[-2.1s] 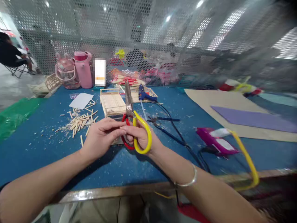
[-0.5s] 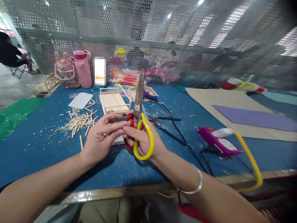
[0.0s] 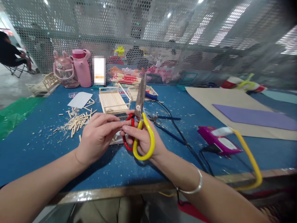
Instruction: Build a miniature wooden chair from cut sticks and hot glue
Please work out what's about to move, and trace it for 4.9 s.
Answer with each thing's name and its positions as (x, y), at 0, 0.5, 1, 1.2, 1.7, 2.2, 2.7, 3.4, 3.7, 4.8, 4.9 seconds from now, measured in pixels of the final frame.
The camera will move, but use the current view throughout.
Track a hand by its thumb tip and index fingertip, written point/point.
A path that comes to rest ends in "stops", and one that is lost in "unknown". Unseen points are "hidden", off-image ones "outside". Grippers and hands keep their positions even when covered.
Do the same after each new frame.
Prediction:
red and yellow scissors: (139, 119) (140, 119) (126, 123) (125, 123) (126, 124) (126, 125) (127, 124) (137, 118) (139, 117) (137, 118) (137, 118)
tiny wooden stick piece: (124, 125) (123, 125) (113, 122) (113, 123) (113, 123) (115, 123) (114, 123) (122, 127) (126, 122) (125, 124) (124, 125)
left hand: (120, 127)/(126, 124) (119, 127)/(125, 125) (116, 118)/(115, 118) (118, 119)/(113, 119) (116, 121)/(114, 121) (118, 122)/(114, 121) (116, 124)/(113, 121) (120, 127)/(122, 129) (115, 120)/(112, 127) (113, 125)/(121, 125) (119, 127)/(121, 125)
right hand: (122, 126)/(127, 114) (122, 124)/(128, 114) (112, 138)/(121, 119) (113, 138)/(120, 118) (113, 138)/(121, 118) (113, 139)/(120, 119) (115, 138)/(123, 118) (121, 124)/(125, 115) (125, 122)/(126, 113) (126, 122)/(125, 113) (126, 123)/(123, 114)

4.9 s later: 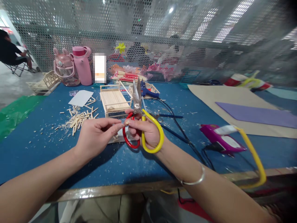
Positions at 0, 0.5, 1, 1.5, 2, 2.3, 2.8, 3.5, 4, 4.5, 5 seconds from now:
red and yellow scissors: (139, 116) (139, 116) (141, 115) (141, 117) (128, 121) (129, 121) (129, 123) (130, 124) (148, 127) (152, 121) (152, 121)
tiny wooden stick piece: (125, 123) (124, 124) (123, 124) (124, 123) (114, 119) (113, 119) (113, 121) (115, 121) (121, 126) (122, 126) hidden
left hand: (120, 125)/(123, 123) (121, 125)/(126, 123) (113, 119)/(119, 120) (122, 125)/(126, 123) (119, 115)/(116, 114) (118, 120)/(117, 118) (115, 122)/(120, 126) (119, 118)/(120, 124) (121, 126)/(123, 128) (124, 125)/(124, 134) (117, 117)/(109, 108)
right hand: (128, 121)/(125, 111) (125, 120)/(125, 112) (125, 120)/(128, 110) (124, 121)/(128, 110) (114, 137)/(122, 116) (117, 136)/(124, 113) (116, 144)/(121, 116) (118, 137)/(122, 119) (154, 136)/(153, 129) (122, 127)/(118, 128) (161, 143)/(161, 151)

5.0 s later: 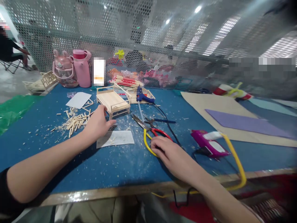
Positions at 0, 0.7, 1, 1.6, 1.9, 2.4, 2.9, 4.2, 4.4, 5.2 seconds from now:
left hand: (114, 120)/(107, 111) (106, 119)/(104, 114) (120, 138)/(121, 137) (120, 137)/(119, 138) (120, 138)/(121, 136) (120, 138)/(121, 137) (120, 138)/(120, 137) (121, 130)/(126, 129) (123, 129)/(122, 134) (125, 128)/(123, 136)
right hand: (154, 146)/(154, 154) (132, 133)/(134, 137) (125, 132)/(128, 136) (126, 134)/(127, 139) (125, 134)/(126, 138) (124, 133)/(126, 137) (124, 134)/(125, 137) (121, 127)/(123, 133) (125, 128)/(121, 127) (124, 129)/(123, 132)

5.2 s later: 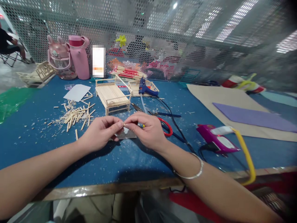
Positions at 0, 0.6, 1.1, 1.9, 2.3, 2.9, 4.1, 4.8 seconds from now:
left hand: (126, 122)/(124, 130) (120, 133)/(124, 111) (119, 131)/(123, 111) (119, 131)/(124, 111) (119, 132)/(123, 111) (121, 131)/(124, 112) (104, 111)/(105, 99) (117, 126)/(120, 127)
right hand: (125, 123)/(124, 126) (129, 128)/(130, 133) (126, 127)/(126, 129) (127, 128)/(128, 132) (128, 126)/(127, 129) (129, 126)/(129, 129) (115, 113)/(115, 116) (142, 91)/(141, 92)

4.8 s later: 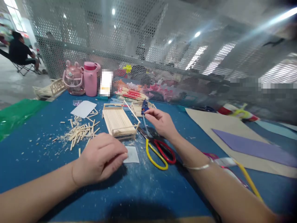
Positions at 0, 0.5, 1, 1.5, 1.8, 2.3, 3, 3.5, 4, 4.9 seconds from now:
blue hot glue gun: (145, 107) (152, 105) (161, 103) (161, 101) (155, 104) (171, 119) (150, 139) (148, 140) (148, 140) (149, 105)
small wooden stick frame: (139, 109) (139, 109) (142, 107) (142, 114) stops
left hand: (124, 154)/(127, 156) (121, 148)/(122, 153) (110, 146)/(110, 153) (111, 144)/(111, 152) (110, 145)/(110, 152) (111, 144)/(109, 151) (110, 147)/(109, 152) (110, 147)/(109, 152) (111, 147)/(110, 153) (116, 150)/(117, 158)

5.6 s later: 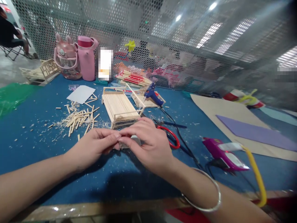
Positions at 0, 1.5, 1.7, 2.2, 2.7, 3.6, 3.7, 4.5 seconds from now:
tiny wooden stick piece: (119, 137) (122, 133) (123, 134) (123, 119) (121, 118) hidden hidden hidden
left hand: (122, 134)/(120, 148) (117, 135)/(122, 131) (117, 137)/(123, 134) (115, 124)/(112, 116) (113, 121)/(114, 121) (114, 122)/(112, 115) (113, 121)/(111, 116) (112, 118)/(105, 100)
right hand: (120, 136)/(119, 137) (123, 134)/(122, 135) (122, 136)/(122, 136) (126, 117)/(124, 122) (123, 117)/(121, 121) (137, 112)/(139, 99) (137, 112)/(138, 101) (134, 118)/(142, 108)

